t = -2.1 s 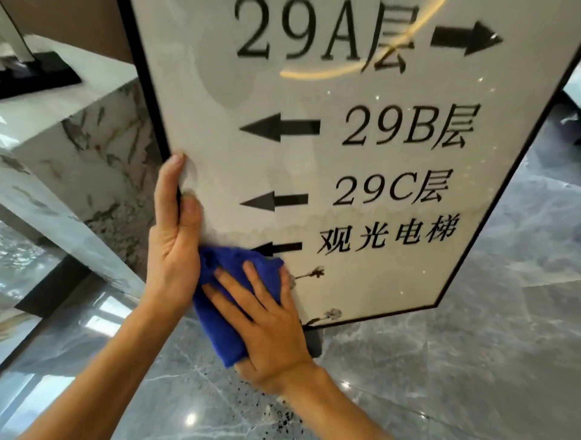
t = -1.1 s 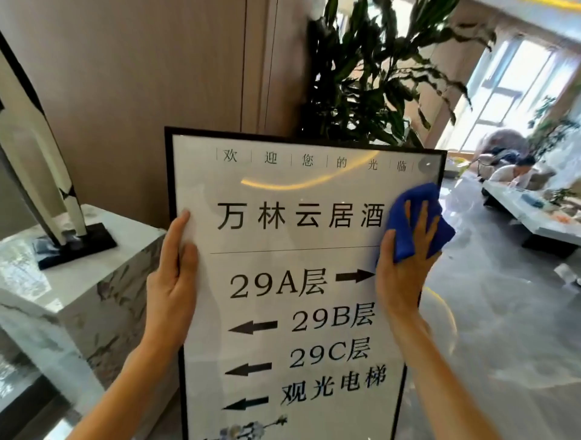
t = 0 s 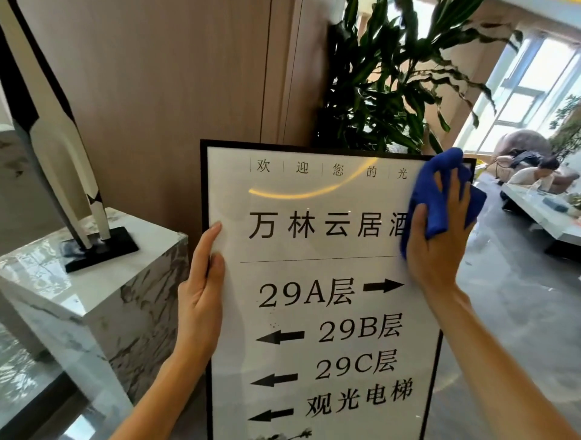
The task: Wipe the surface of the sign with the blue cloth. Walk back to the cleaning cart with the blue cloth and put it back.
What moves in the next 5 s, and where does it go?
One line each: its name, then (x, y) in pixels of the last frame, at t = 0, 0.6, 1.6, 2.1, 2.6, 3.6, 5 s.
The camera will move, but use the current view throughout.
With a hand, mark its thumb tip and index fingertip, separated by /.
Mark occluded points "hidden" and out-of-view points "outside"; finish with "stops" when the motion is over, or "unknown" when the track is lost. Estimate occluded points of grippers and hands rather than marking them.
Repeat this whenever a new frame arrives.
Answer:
blue cloth: (443, 195) (264, 350) (295, 378) outside outside (413, 408) (455, 325)
right hand: (426, 201)/(457, 169) (246, 376)/(235, 338) (267, 407)/(273, 366) unknown

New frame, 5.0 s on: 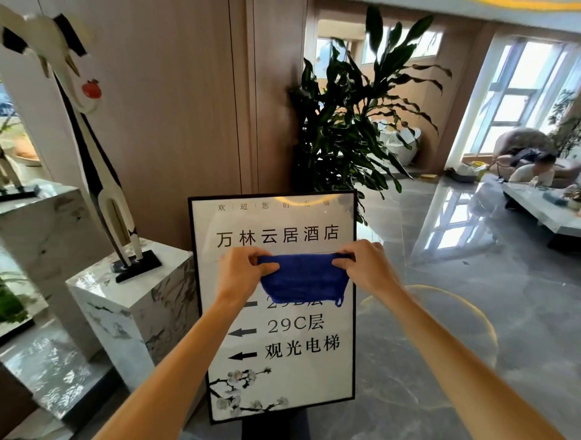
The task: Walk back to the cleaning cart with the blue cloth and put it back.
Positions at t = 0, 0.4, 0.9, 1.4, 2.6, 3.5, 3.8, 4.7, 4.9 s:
blue cloth: (305, 278) (309, 299) (332, 361) outside hidden hidden hidden hidden hidden
left hand: (275, 266)/(274, 259) (283, 283)/(283, 276) (306, 332)/(308, 325) outside unknown
right hand: (334, 259)/(332, 258) (343, 287)/(343, 292) (372, 367)/(374, 365) outside unknown

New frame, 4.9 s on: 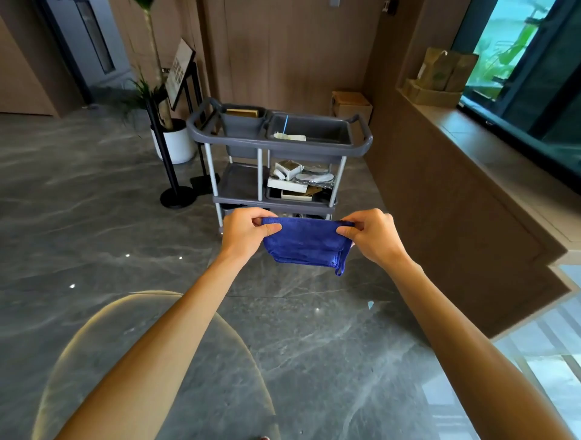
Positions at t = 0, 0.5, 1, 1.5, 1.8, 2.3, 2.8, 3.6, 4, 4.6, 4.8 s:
blue cloth: (308, 242) (298, 206) (316, 167) (332, 146) (333, 138) (330, 114) (326, 107) (328, 104) (327, 112) (322, 131) (321, 139)
left hand: (277, 227)/(277, 219) (273, 195)/(274, 188) (295, 159)/(295, 154) (313, 140)/(313, 135) (315, 131)/(315, 127) (315, 109)/(316, 106) (312, 102)/(314, 98) (316, 101)/(317, 99) (316, 110)/(317, 107) (314, 134)/(314, 126) (313, 142)/(311, 137)
right hand: (342, 228)/(342, 225) (327, 195)/(328, 195) (340, 157)/(340, 156) (352, 139)/(351, 139) (352, 130)/(351, 130) (347, 108)/(348, 109) (342, 103)/(342, 103) (340, 102)/(340, 101) (338, 111)/(336, 109) (331, 135)/(331, 129) (330, 144)/(329, 136)

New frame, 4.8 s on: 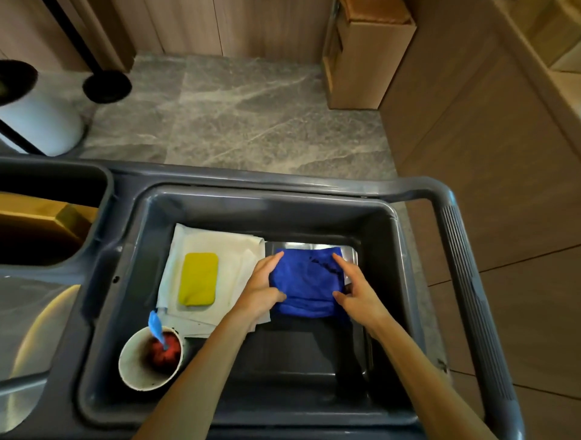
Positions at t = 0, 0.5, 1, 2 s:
left hand: (284, 294)/(280, 253) (287, 284)/(279, 258) (286, 281)/(274, 255) (292, 273)/(290, 257)
right hand: (335, 295)/(334, 255) (335, 304)/(339, 264) (344, 285)/(344, 274) (330, 271)/(330, 256)

